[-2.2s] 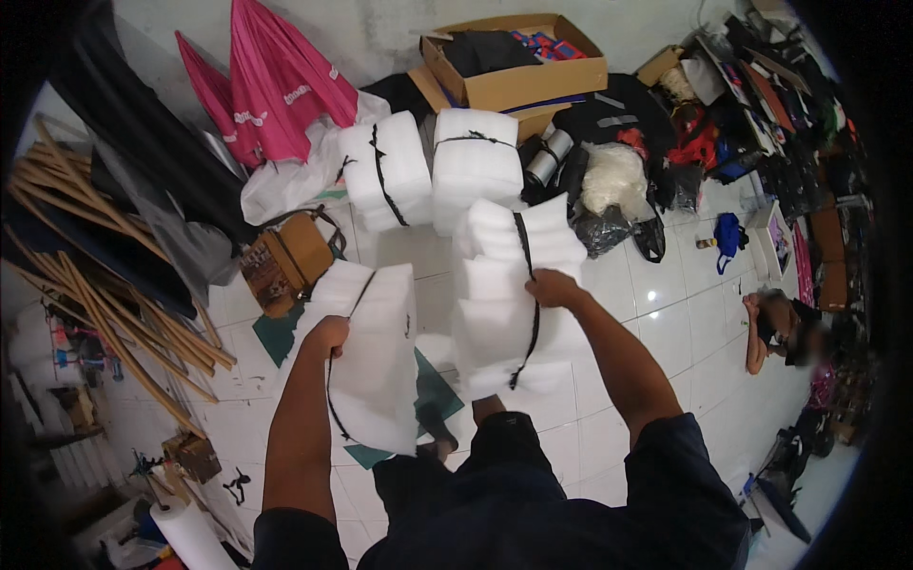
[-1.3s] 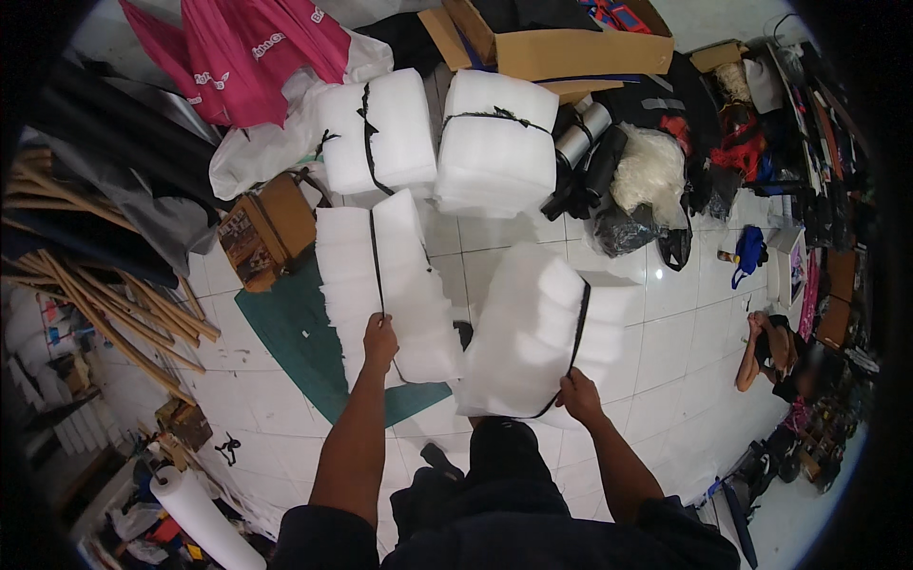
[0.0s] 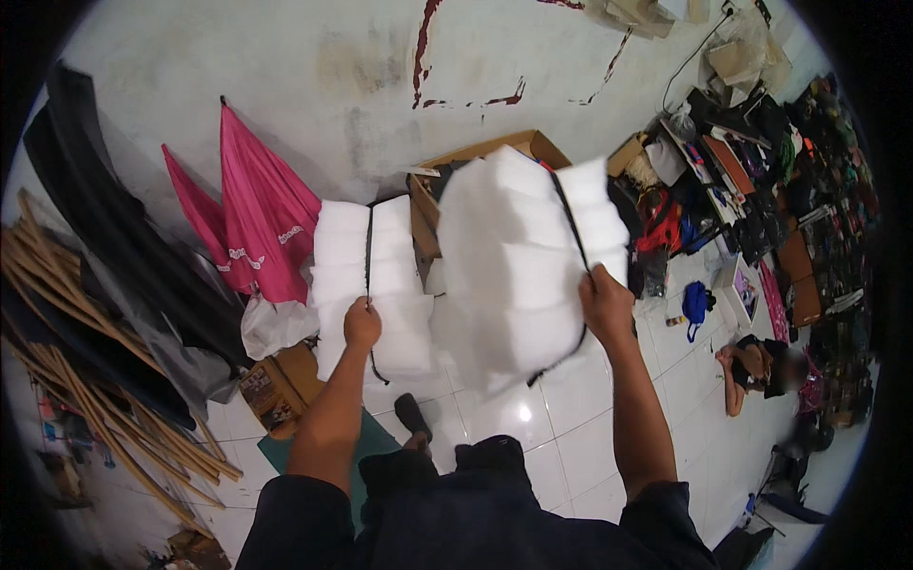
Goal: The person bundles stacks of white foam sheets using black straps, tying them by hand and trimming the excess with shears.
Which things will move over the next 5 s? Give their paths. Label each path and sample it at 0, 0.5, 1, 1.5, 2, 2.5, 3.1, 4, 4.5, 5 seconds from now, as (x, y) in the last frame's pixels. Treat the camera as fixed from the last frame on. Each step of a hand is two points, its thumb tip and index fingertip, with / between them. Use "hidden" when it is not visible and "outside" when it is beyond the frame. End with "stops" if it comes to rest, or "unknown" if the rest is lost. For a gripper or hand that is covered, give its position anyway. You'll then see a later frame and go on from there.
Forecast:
large strapped white foam sheet bundle: (525, 264) (485, 254) (498, 211) (498, 233) stops
left hand: (369, 307)/(369, 302) (385, 321)/(371, 297) (393, 345)/(375, 321) (383, 450)/(366, 443) (435, 549)/(429, 549) outside outside outside outside outside
right hand: (585, 280)/(594, 282) (513, 268)/(522, 270) (526, 210)/(538, 211) (506, 271)/(518, 244) (517, 275)/(530, 249) (448, 517)/(436, 503) (391, 553)/(378, 542) outside outside outside

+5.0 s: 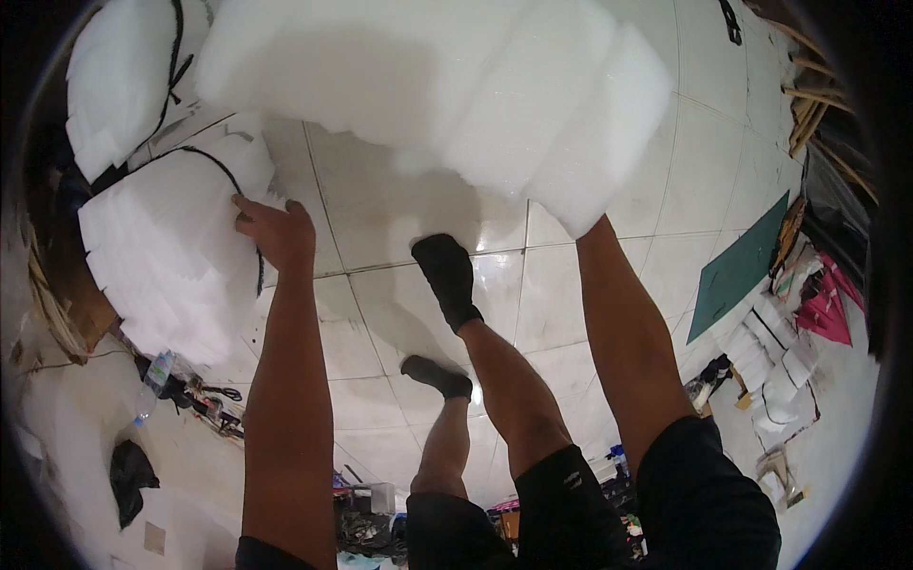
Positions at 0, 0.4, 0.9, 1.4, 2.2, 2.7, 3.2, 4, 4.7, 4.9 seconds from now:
rectangular strapped white foam bundle: (442, 93) (441, 90) (410, 54) (659, 275) (663, 483) (685, 481) (741, 447) (748, 382) stops
rounded strapped white foam bundle: (178, 249) (177, 237) (185, 274) (214, 345) (573, 395) (754, 381) (791, 356) (769, 341) stops
left hand: (287, 207)/(236, 202) (283, 189)/(248, 200) (239, 298)/(234, 307) (213, 422)/(205, 421) (589, 510)/(573, 488) (783, 398)/(783, 392) (801, 358)/(802, 357) (769, 353)/(771, 347) (693, 449)/(685, 445) (637, 471)/(630, 469)
right hand: (573, 157)/(558, 151) (582, 165)/(564, 152) (541, 177)/(530, 176) (623, 325)/(624, 318) (651, 475)/(651, 474) (682, 474)/(678, 474) (730, 447)/(728, 449) (745, 389)/(746, 388) (729, 403)/(728, 399) (741, 387)/(740, 383)

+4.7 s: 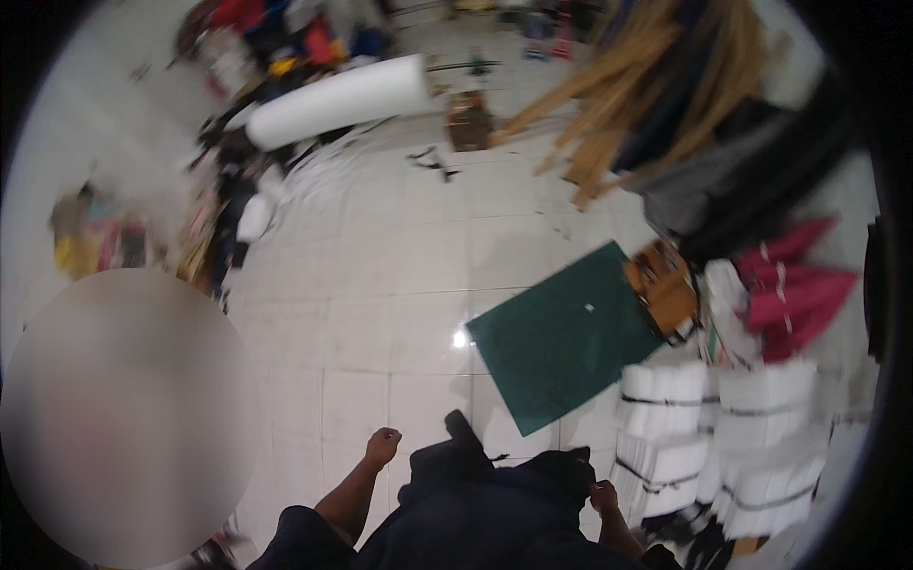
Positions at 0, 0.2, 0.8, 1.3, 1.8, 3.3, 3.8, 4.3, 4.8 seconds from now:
small strapped white foam bundle: (257, 217) (257, 217) (257, 217) (257, 217) (257, 217) hidden hidden (274, 246) (353, 273)
clear plastic bag with foam pieces: (271, 182) (271, 182) (271, 182) (271, 182) (271, 182) (272, 207) (291, 294) (286, 391) (303, 456)
left hand: (398, 436)/(395, 436) (362, 481)/(363, 486) (294, 424)/(299, 428) (261, 386)/(265, 387) (217, 283)/(220, 285) (215, 268)/(213, 270) (236, 236)/(235, 236) (258, 254)/(258, 253) (350, 273)/(352, 267)
right hand: (589, 486)/(595, 487) (563, 432)/(569, 434) (472, 280)/(482, 275) (272, 224)/(280, 219) (292, 225)/(301, 224) (267, 213)/(272, 214) (273, 310)/(281, 318) (279, 409)/(284, 415) (278, 453)/(278, 458)

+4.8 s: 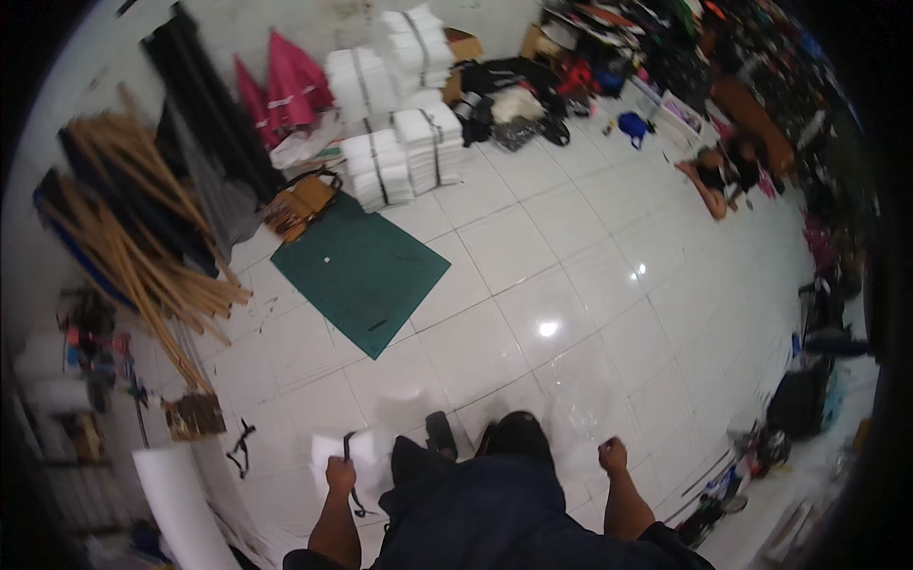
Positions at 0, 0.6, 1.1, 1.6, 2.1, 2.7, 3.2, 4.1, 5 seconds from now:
small strapped white foam bundle: (349, 460) (363, 204) (400, 92) (417, 88) (424, 82) (421, 90) stops
clear plastic bag with foam pieces: (582, 420) (585, 288) (551, 154) (492, 104) (474, 110) (475, 110) (475, 110) (467, 112) (483, 96)
left hand: (349, 461)/(342, 462) (335, 200)/(333, 206) (378, 75)/(373, 80) (404, 78)/(401, 82) (413, 73)/(412, 77) (413, 80)/(410, 85) (425, 84)/(412, 81) (539, 219)/(530, 233) (489, 97)/(470, 107)
right hand: (601, 448)/(607, 445) (619, 287)/(623, 288) (586, 156)/(591, 158) (518, 95)/(521, 99) (495, 112)/(498, 115) (532, 114)/(536, 117) (528, 107)/(532, 112) (477, 110)/(478, 109) (518, 100)/(516, 97)

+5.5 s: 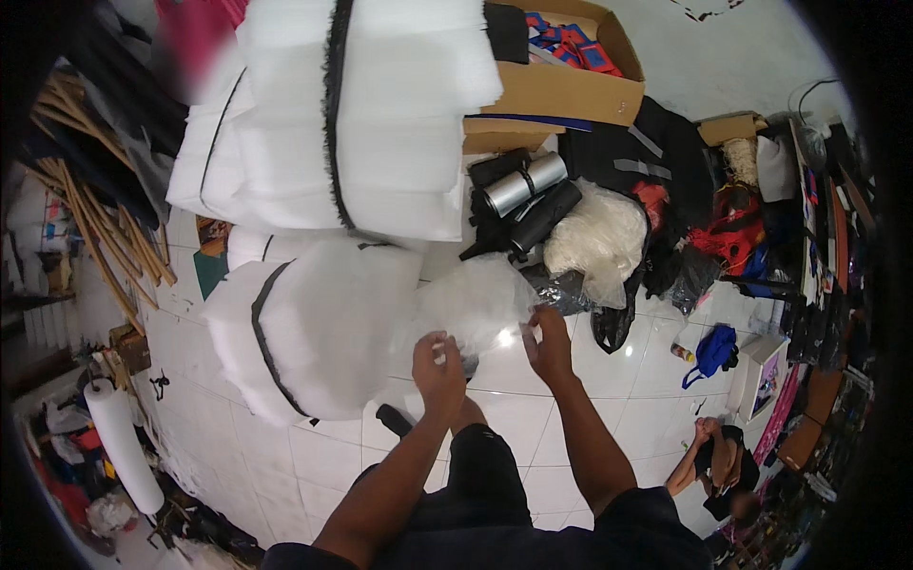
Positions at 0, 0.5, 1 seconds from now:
clear plastic bag with foam pieces: (471, 306) (437, 287) hidden
left hand: (451, 341)/(444, 337) (413, 417)/(400, 396) outside/(345, 557)
right hand: (527, 328)/(534, 321) (484, 317)/(502, 275) (473, 500)/(482, 468)

